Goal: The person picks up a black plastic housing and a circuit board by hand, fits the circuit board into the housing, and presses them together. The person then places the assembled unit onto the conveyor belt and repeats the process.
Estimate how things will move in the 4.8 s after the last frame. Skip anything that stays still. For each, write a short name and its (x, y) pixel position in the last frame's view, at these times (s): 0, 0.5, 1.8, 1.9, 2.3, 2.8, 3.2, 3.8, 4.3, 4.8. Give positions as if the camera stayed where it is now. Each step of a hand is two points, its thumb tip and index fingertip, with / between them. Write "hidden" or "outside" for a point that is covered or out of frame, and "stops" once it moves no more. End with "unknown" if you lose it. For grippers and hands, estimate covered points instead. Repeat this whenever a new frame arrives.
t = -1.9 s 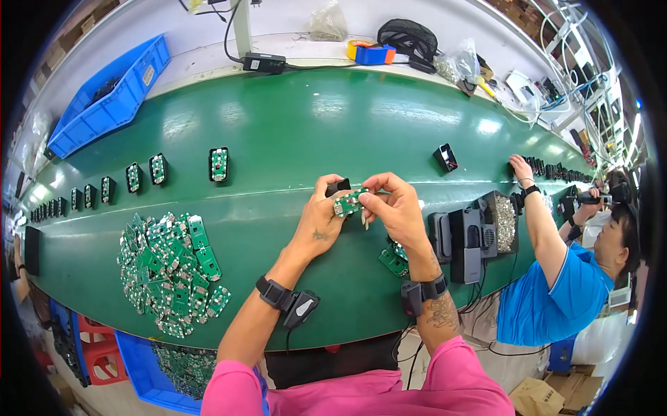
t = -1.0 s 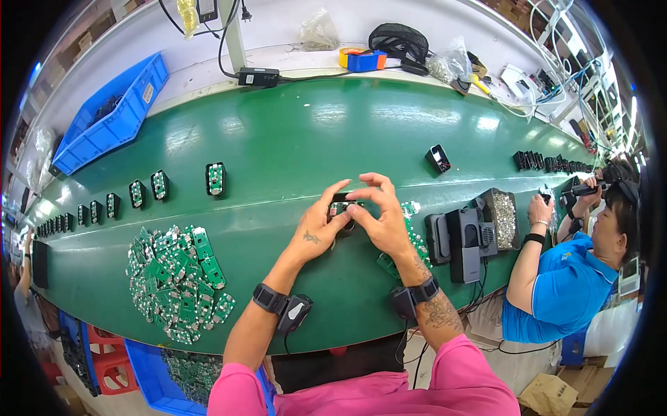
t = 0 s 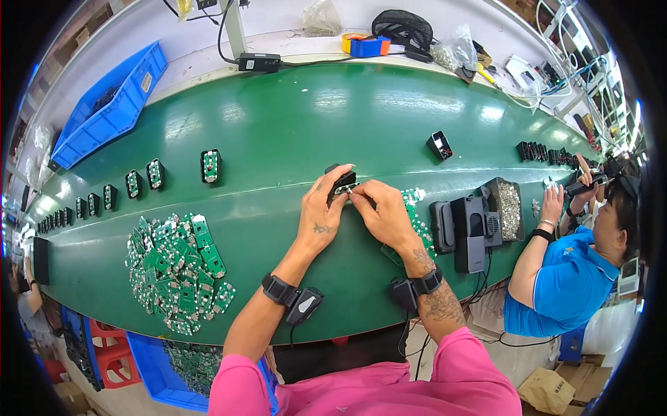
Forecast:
black plastic housing: (342, 180) (347, 182) (341, 197) (345, 191) (346, 194) (364, 193) (352, 187) (348, 193) (314, 175) (257, 157)
green circuit board: (344, 189) (353, 193) (361, 180) (370, 178) (359, 199) (372, 192) (356, 185) (348, 193) (315, 173) (257, 156)
black plastic housing: (440, 146) (440, 146) (440, 146) (440, 146) (440, 146) (440, 146) (440, 146) (440, 146) (440, 146) (425, 143)
left hand: (344, 194)/(347, 166) (345, 199)/(356, 176) (357, 197)/(361, 163) (358, 202)/(361, 164) (359, 196)/(360, 169) (362, 193)/(369, 168) (350, 193)/(356, 166) (345, 187)/(349, 174) (309, 166)/(309, 156) (247, 156)/(235, 142)
right hand: (356, 196)/(357, 195) (357, 202)/(359, 202) (374, 184)/(376, 191) (382, 178)/(383, 190) (372, 186)/(379, 201) (382, 188)/(388, 197) (365, 186)/(375, 199) (357, 190)/(353, 168) (364, 183)/(367, 168) (419, 154)/(436, 140)

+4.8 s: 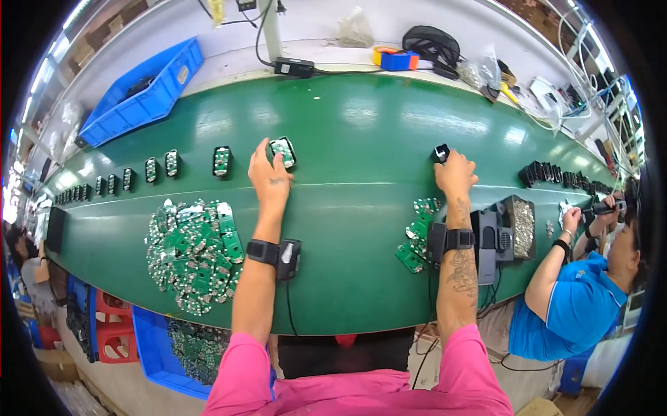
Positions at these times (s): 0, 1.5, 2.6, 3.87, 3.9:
black plastic housing: (442, 155) (352, 179) (347, 181) (368, 188) (368, 187)
green circuit board: hidden (406, 213) (364, 189) (371, 189) (371, 188)
left hand: (273, 154)/(262, 140) (359, 191)/(356, 190) (356, 192)/(352, 187) (374, 215)/(369, 173) (373, 214)/(367, 173)
right hand: (436, 165)/(452, 153) (401, 211)/(410, 197) (367, 197)/(371, 187) (384, 182)/(383, 185) (384, 182)/(384, 186)

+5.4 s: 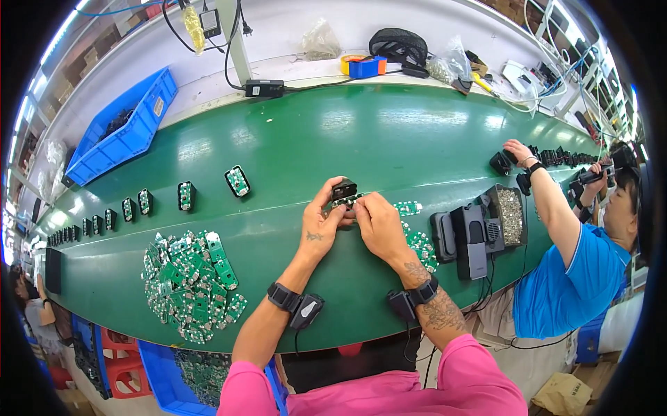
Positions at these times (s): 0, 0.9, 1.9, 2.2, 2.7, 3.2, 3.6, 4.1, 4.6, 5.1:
black plastic housing: (343, 193) (354, 196) (347, 196) (347, 195) (351, 201) (355, 200) (349, 208) (347, 207) (272, 175) (247, 171)
green circuit board: (347, 201) (359, 205) (356, 193) (363, 195) (357, 204) (356, 201) (349, 210) (347, 208) (272, 175) (247, 170)
left hand: (343, 206)/(338, 177) (347, 215)/(359, 191) (358, 214)/(348, 176) (357, 211)/(349, 178) (351, 206)/(348, 178) (346, 210)/(348, 181) (344, 205)/(346, 190) (341, 203)/(344, 189) (267, 171)/(267, 160) (242, 165)/(236, 157)
right hand: (360, 204)/(361, 207) (362, 213)/(362, 214) (364, 197)/(366, 206) (374, 188)/(376, 205) (365, 200)/(374, 213) (359, 199)/(365, 208) (355, 204)/(359, 189) (352, 206)/(351, 186) (351, 206)/(356, 220) (340, 214)/(351, 228)

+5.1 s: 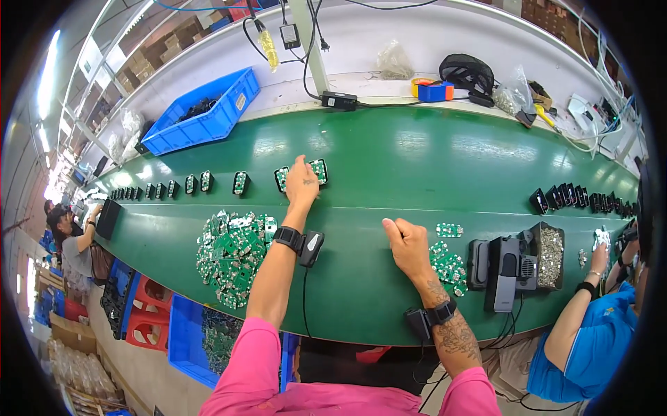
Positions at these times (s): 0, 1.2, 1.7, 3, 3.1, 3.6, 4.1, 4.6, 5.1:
black plastic housing: (317, 173) (382, 223) (379, 225) (380, 216) (381, 219) (375, 221) (376, 227) (376, 217) (357, 211)
green circuit board: (317, 172) (383, 220) (379, 221) hidden hidden (375, 220) (376, 225) (376, 217) hidden
left hand: (313, 166)/(309, 159) (377, 219)/(378, 200) (372, 221)/(373, 206) (389, 231)/(376, 202) (390, 232)/(375, 204) (360, 211)/(368, 198) (360, 212)/(377, 216) (364, 212)/(366, 195) (367, 213)/(354, 196)
right hand: (389, 224)/(397, 239) (392, 221)/(390, 204) (389, 224)/(386, 206) (389, 232)/(389, 198) (390, 231)/(389, 198) (389, 223)/(386, 205) (391, 222)/(383, 216) (393, 223)/(383, 211) (390, 221)/(378, 224)

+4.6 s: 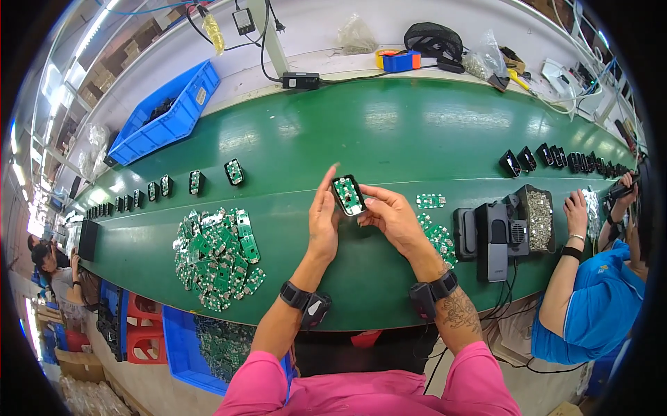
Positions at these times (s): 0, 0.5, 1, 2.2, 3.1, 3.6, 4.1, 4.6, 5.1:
black plastic housing: (348, 196) (327, 192) (331, 203) (320, 197) (342, 209) (333, 203) (355, 211) stops
green circuit board: (348, 196) hidden hidden (328, 201) (346, 213) (345, 209) (358, 211) (355, 212) (352, 211)
left hand: (334, 192)/(334, 173) (338, 192)/(322, 176) (339, 209)/(325, 189) (300, 192)/(315, 189) (332, 200)/(342, 193) (337, 202)/(338, 188) (355, 214)/(353, 189) (350, 210)/(350, 189) (346, 210)/(347, 188)
right hand: (367, 200)/(355, 188) (364, 198)/(351, 202) (362, 200)/(358, 201) (355, 206)/(352, 200) (362, 198)/(360, 206) (360, 200)/(357, 209) (365, 202)/(367, 208) (362, 206)/(369, 208) (361, 205)/(367, 193)

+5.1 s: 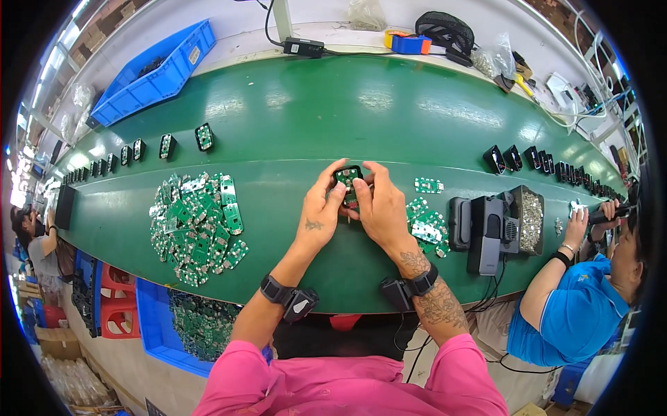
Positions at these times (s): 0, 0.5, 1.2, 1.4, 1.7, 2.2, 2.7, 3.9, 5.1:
black plastic housing: (348, 186) (348, 187) (347, 182) (345, 180) (341, 172) (348, 182) (348, 183) (330, 178) (239, 195)
green circuit board: (348, 186) (348, 187) (347, 181) (345, 179) (350, 174) (348, 179) (348, 182) (330, 177) hidden
black plastic housing: (494, 159) (494, 159) (494, 159) (494, 159) (494, 159) (494, 159) (494, 159) (494, 159) (467, 144)
left hand: (343, 184)/(345, 162) (341, 186)/(345, 167) (339, 185)/(343, 165) (339, 180)/(341, 161) (338, 182)/(326, 153) (341, 184)/(339, 160) (342, 182)/(342, 163) (321, 177)/(322, 162) (393, 202)/(386, 178)
right hand: (359, 181)/(366, 169) (358, 183)/(361, 166) (354, 183)/(351, 158) (356, 180)/(353, 158) (359, 180)/(353, 156) (355, 185)/(353, 159) (355, 187)/(352, 158) (363, 179)/(359, 165) (467, 159)/(474, 152)

